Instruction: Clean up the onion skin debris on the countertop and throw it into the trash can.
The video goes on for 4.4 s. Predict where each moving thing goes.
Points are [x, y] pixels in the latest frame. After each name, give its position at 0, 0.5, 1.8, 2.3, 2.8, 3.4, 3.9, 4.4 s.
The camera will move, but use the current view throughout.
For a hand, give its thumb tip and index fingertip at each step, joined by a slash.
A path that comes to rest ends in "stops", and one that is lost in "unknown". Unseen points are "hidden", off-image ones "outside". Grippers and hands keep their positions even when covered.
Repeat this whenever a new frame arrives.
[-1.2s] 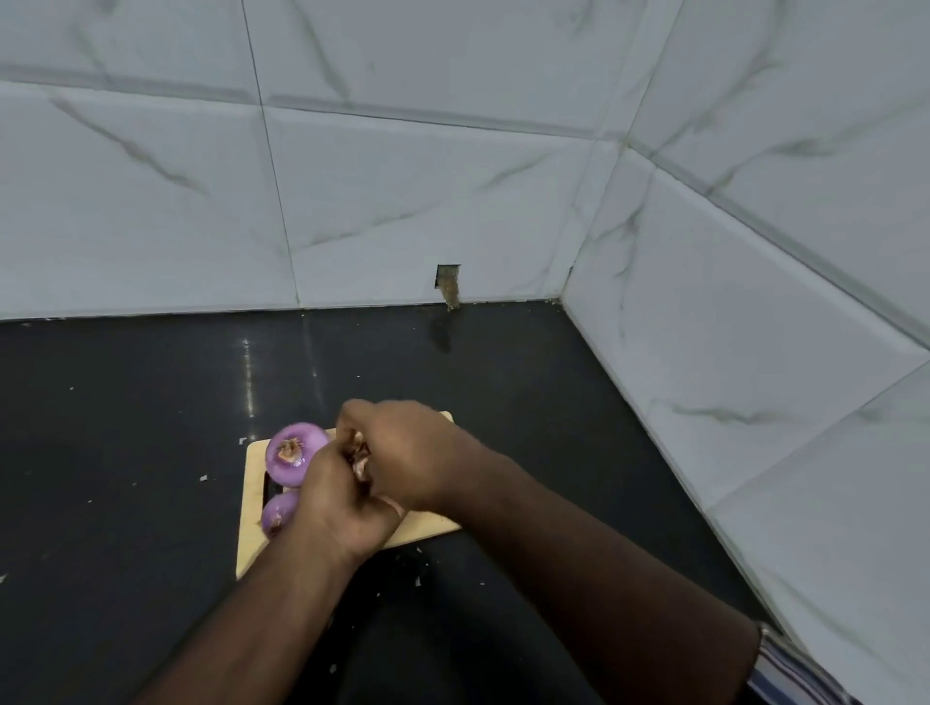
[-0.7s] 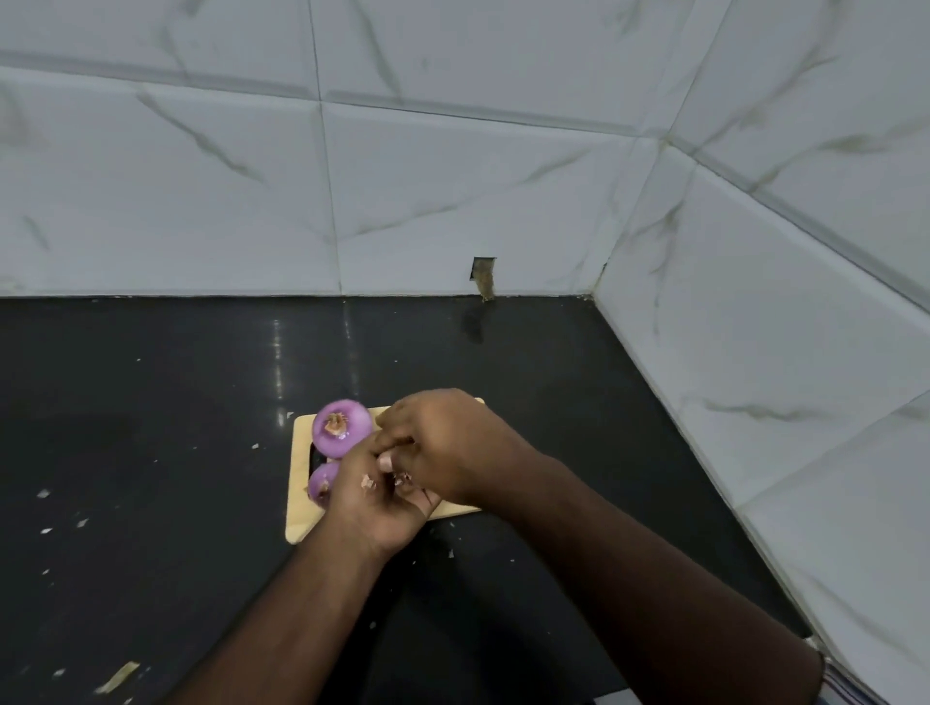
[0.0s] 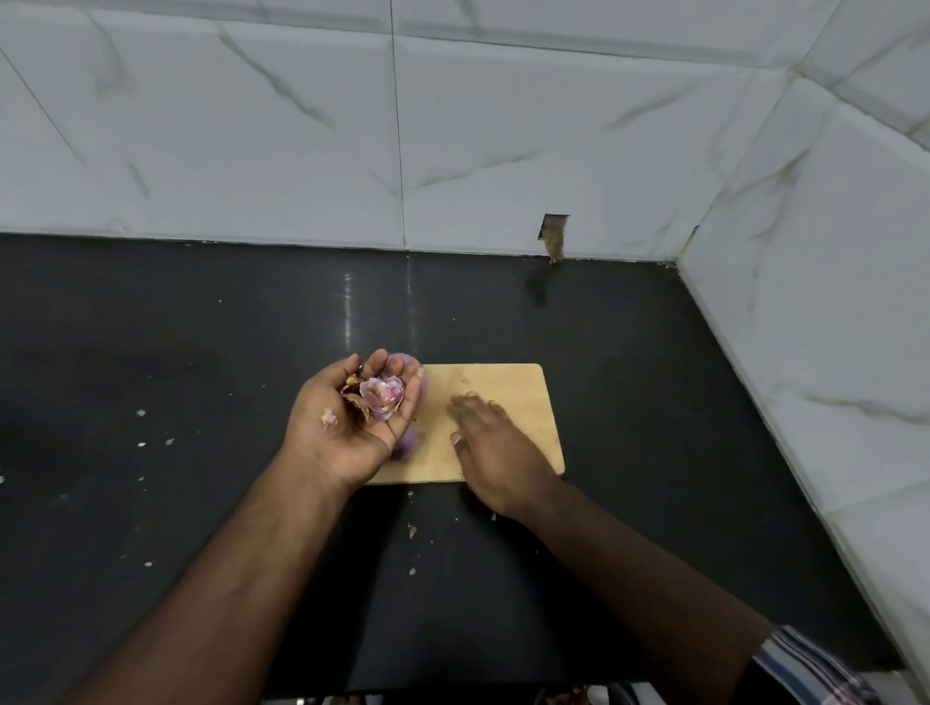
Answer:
bunch of onion skins: [378, 395] [374, 402] [342, 484] [361, 532] [337, 546] [300, 669] outside outside
left hand: [368, 356]/[393, 355] [366, 361]/[390, 360] [346, 436]/[370, 440] [368, 488]/[387, 499] [342, 499]/[365, 507] [306, 611]/[334, 619] outside outside
right hand: [460, 433]/[449, 401] [430, 451]/[415, 420] [413, 540]/[404, 520] [451, 533]/[457, 496] [421, 521]/[426, 481] [396, 567]/[388, 515] [325, 671]/[296, 624] [282, 584]/[272, 540]

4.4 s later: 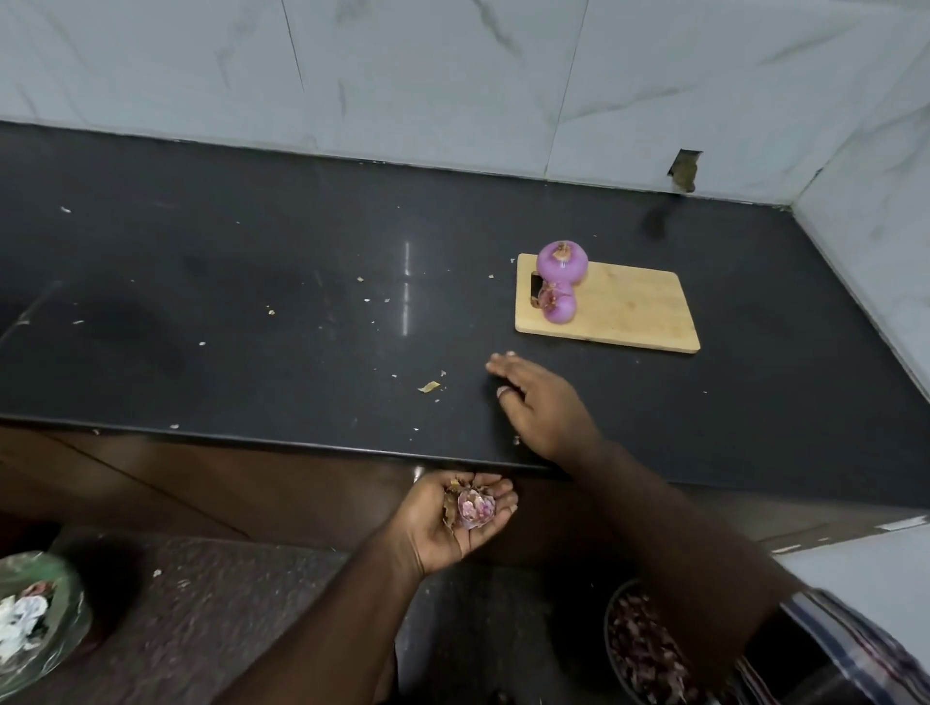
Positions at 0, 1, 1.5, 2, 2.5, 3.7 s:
bunch of onion skins: [469, 506] [369, 497] [339, 496] [312, 489] [316, 489] [651, 514]
left hand: [474, 485]/[502, 486] [387, 472]/[414, 477] [358, 468]/[386, 473] [323, 448]/[358, 461] [331, 462]/[359, 466] [628, 477]/[669, 468]
right hand: [506, 389]/[491, 362] [465, 318]/[467, 298] [365, 298]/[371, 274] [315, 450]/[278, 441] [259, 329]/[254, 298] [711, 514]/[684, 467]

